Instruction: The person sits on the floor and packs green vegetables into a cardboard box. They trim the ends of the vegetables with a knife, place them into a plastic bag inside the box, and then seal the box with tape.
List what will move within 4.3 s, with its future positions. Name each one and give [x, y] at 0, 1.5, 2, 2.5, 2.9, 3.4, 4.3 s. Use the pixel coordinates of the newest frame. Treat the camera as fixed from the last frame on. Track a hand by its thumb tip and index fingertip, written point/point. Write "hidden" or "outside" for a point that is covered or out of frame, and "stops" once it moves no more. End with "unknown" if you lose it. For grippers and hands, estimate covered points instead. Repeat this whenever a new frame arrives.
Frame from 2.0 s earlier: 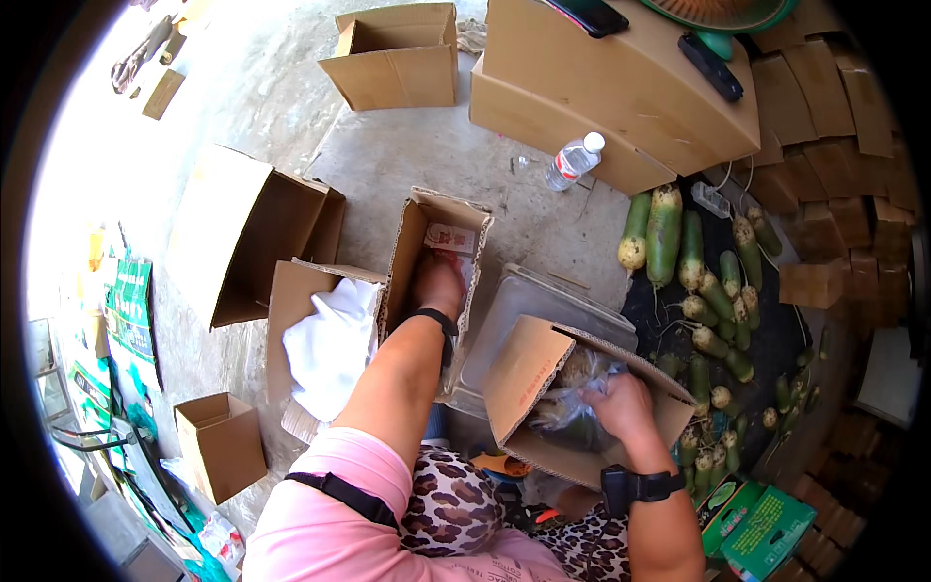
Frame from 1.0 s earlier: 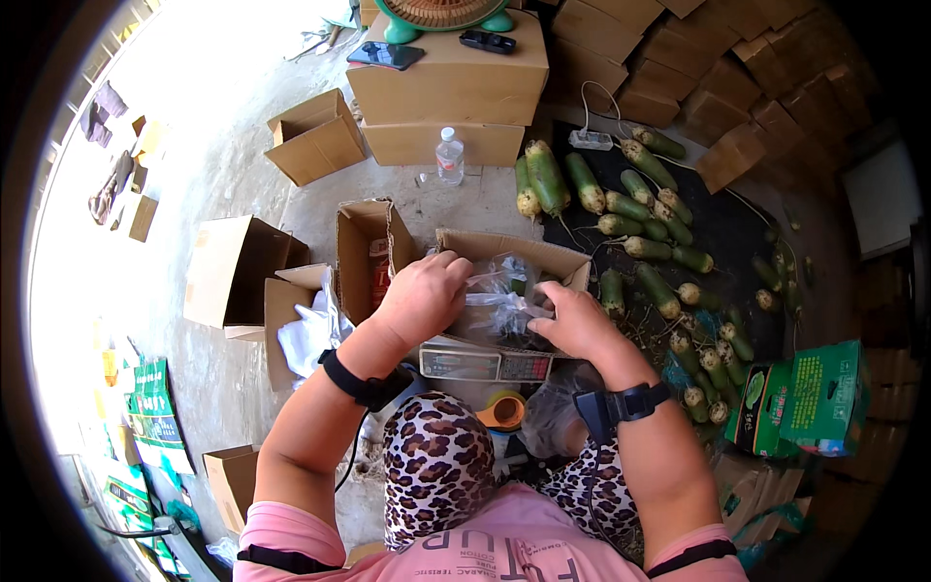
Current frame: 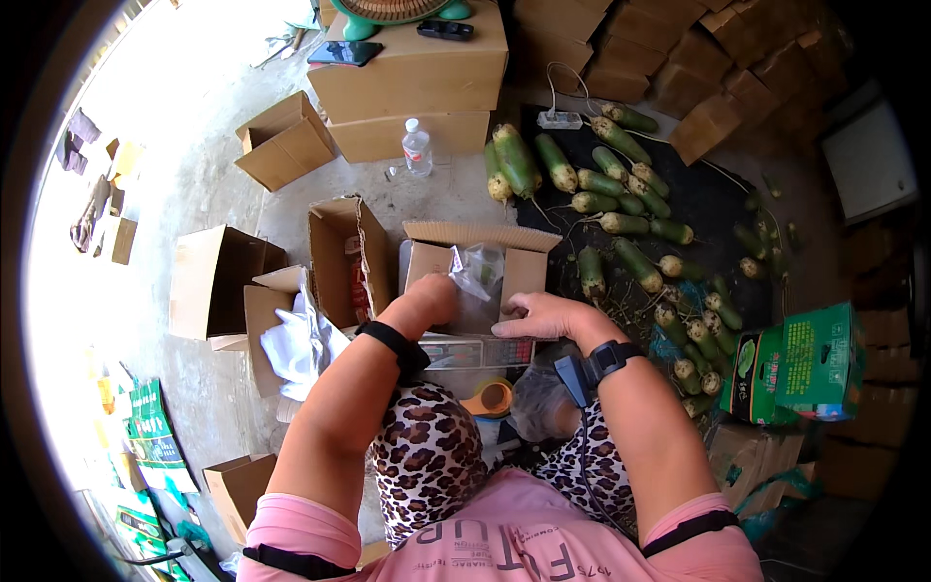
left hand: [453, 308]/[450, 303] [507, 296]/[475, 292] [448, 236]/[433, 232] [441, 266]/[437, 256] [478, 284]/[449, 257] [474, 272]/[442, 238] [486, 273]/[443, 230]
right hand: [497, 334]/[510, 309] [503, 303]/[541, 289] [507, 286]/[556, 281] [500, 246]/[529, 228] stops

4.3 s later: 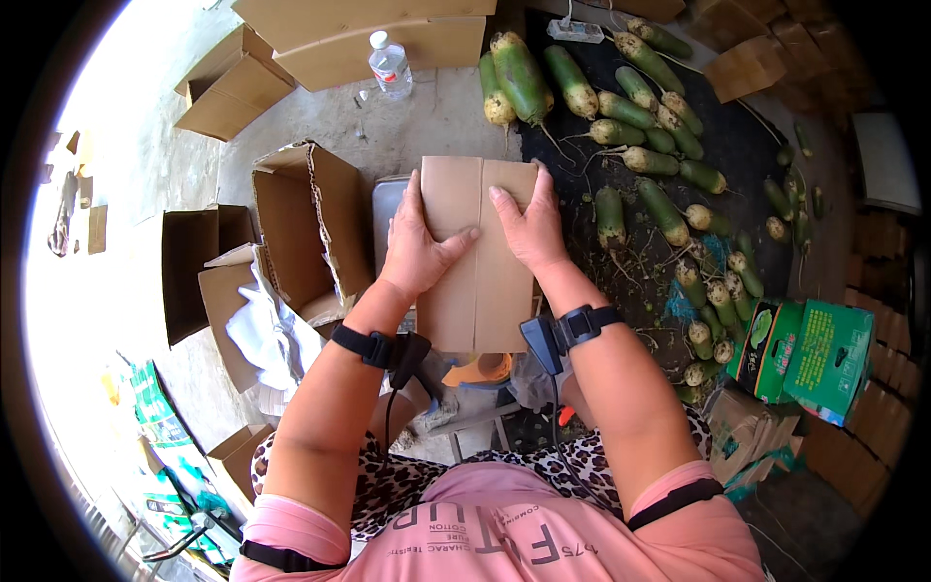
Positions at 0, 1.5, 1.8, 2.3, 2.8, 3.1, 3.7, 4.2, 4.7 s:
small cardboard shipping box: [477, 255] [477, 274] [472, 272] [463, 271] [436, 281] [427, 284] stops
blue and orange tape dispenser: [480, 370] [482, 368] [483, 377] [515, 221] [460, 199] [471, 196] [488, 195] [463, 197] [485, 195]
left hand: [477, 232]/[418, 173] [507, 316]/[467, 259] [508, 316]/[479, 262] [518, 323]/[489, 268] [495, 305]/[481, 272] [402, 195]/[411, 197] [432, 156]/[459, 171] [445, 167]/[454, 173] [420, 179]/[425, 182]
right hand: [494, 193]/[533, 163] [486, 376]/[488, 374] [495, 379]/[500, 371] [560, 187]/[579, 210] [489, 176]/[522, 181] [502, 171]/[532, 175] [521, 179]/[554, 179] [501, 176]/[530, 175] [519, 178]/[559, 179]

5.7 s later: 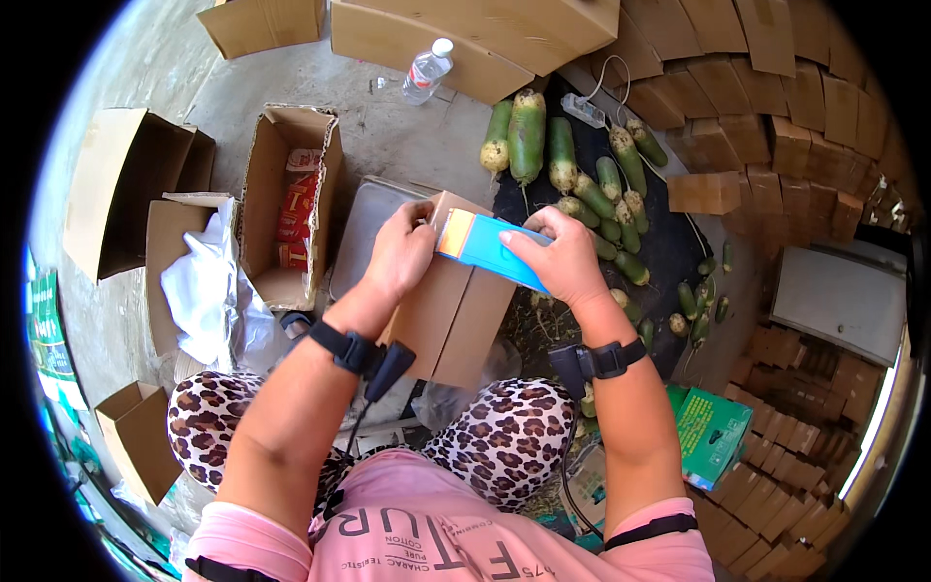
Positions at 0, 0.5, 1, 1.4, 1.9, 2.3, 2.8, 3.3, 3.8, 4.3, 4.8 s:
blue and orange tape dispenser: [495, 247] [481, 236] [485, 239] [528, 263] [531, 282] [541, 292] [574, 307] [591, 276] [544, 260] [523, 277] [581, 366]
left hand: [430, 233]/[429, 211] [497, 322]/[459, 264] [477, 294]/[442, 251] [473, 293]/[442, 250] [508, 225]/[515, 219] [513, 255]/[511, 252] [511, 252]/[509, 248] [512, 245]/[511, 242] [509, 242]/[512, 236] [501, 239]/[507, 232] [490, 210]/[467, 207]
right hand: [509, 240]/[531, 237] [490, 225]/[514, 218] [491, 231]/[511, 218] [538, 263]/[546, 249] [544, 286]/[553, 271] [556, 302]/[568, 284] [591, 318]/[600, 298] [609, 285]/[616, 267] [530, 274]/[536, 274] [487, 280]/[489, 252] [588, 376]/[593, 353]

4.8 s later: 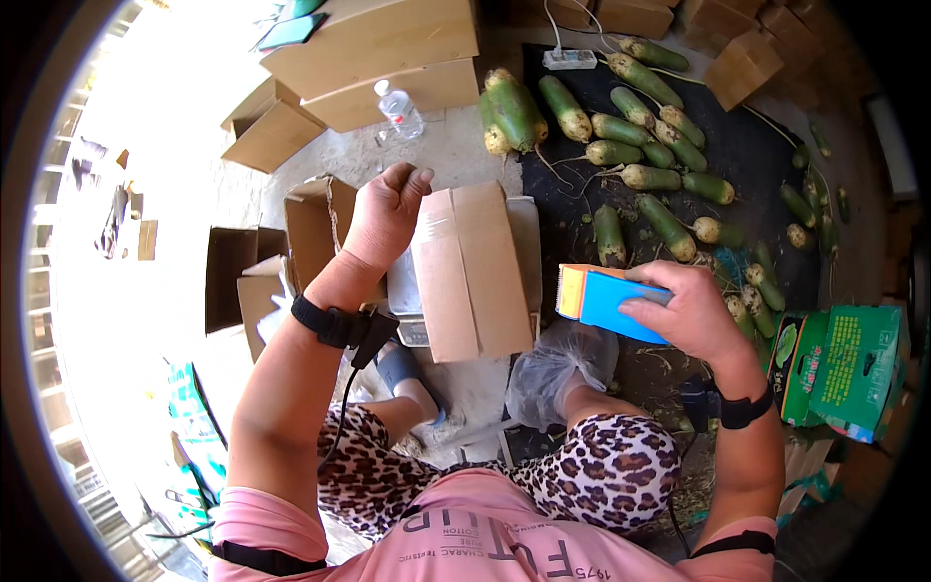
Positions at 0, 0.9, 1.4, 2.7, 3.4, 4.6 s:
small cardboard shipping box: [470, 272] [470, 272] [470, 272] [473, 271] [441, 263] [444, 263]
blue and orange tape dispenser: [614, 303] [549, 389] [559, 307] [551, 307] [499, 323] [517, 357]
left hand: [430, 181]/[421, 190] [489, 377]/[510, 371] [403, 308]/[409, 310] [507, 356]/[443, 297] [485, 345]/[415, 291] [468, 349]/[414, 285]
right hand: [626, 312]/[627, 282] [571, 387]/[567, 361] [574, 302]/[577, 282] [558, 301]/[562, 285] [508, 317]/[513, 302] [507, 350]/[514, 323]

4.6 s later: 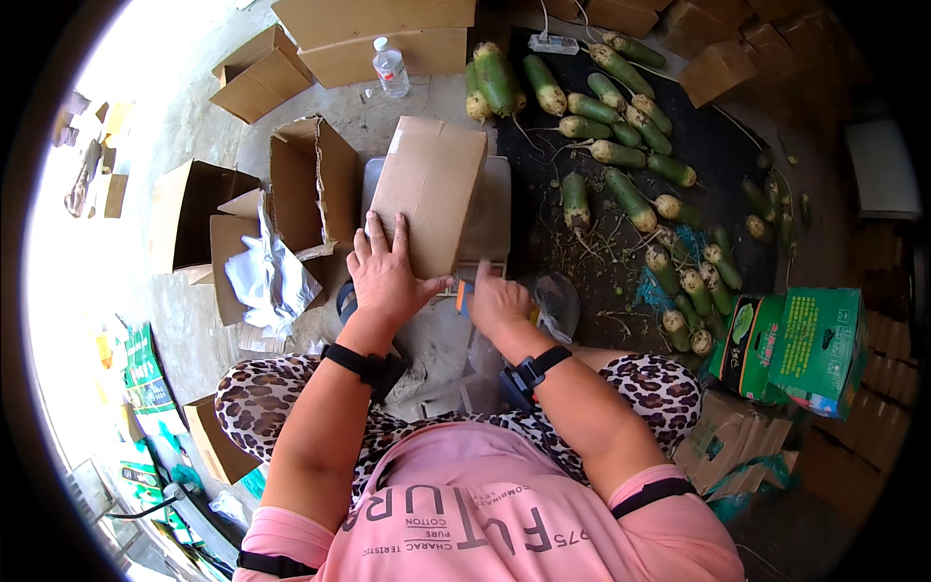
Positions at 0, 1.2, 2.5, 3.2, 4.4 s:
small cardboard shipping box: [428, 196] [459, 205] [450, 214] stops
blue and orange tape dispenser: [487, 300] [538, 276] [473, 205] [444, 201] [451, 198]
left hand: [443, 282]/[397, 214] [395, 242]/[386, 216] [333, 217]/[341, 216] [390, 224]/[393, 225] [400, 219]/[416, 211]
right hand: [478, 292]/[486, 268] [531, 256]/[549, 235] [481, 197]/[490, 182] [442, 189]/[459, 176] [449, 183]/[465, 174]

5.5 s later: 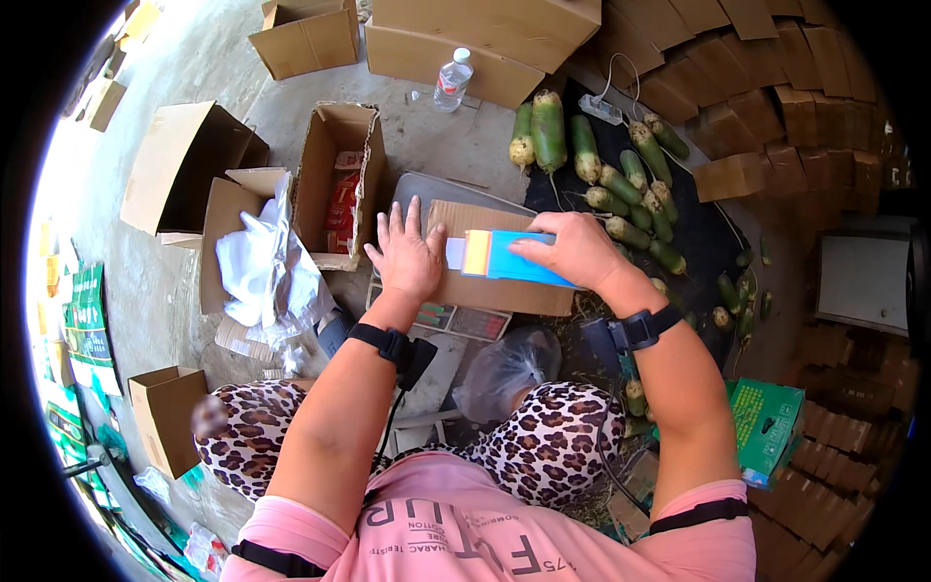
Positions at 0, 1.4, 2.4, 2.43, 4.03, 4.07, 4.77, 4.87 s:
small cardboard shipping box: [499, 259] [509, 261] [541, 266] [542, 266] [542, 265] [543, 264] [467, 253] [467, 253]
blue and orange tape dispenser: [516, 256] [579, 277] [558, 292] [556, 289] [467, 361] stops
left hand: [441, 229]/[413, 200] [526, 260]/[532, 227] unknown
right hand: [524, 250]/[540, 238] [591, 273]/[589, 262] [535, 281]/[532, 279] [535, 286]/[531, 285] [558, 270]/[561, 256] [575, 252]/[580, 237] [508, 246]/[522, 239] [513, 251]/[526, 243]

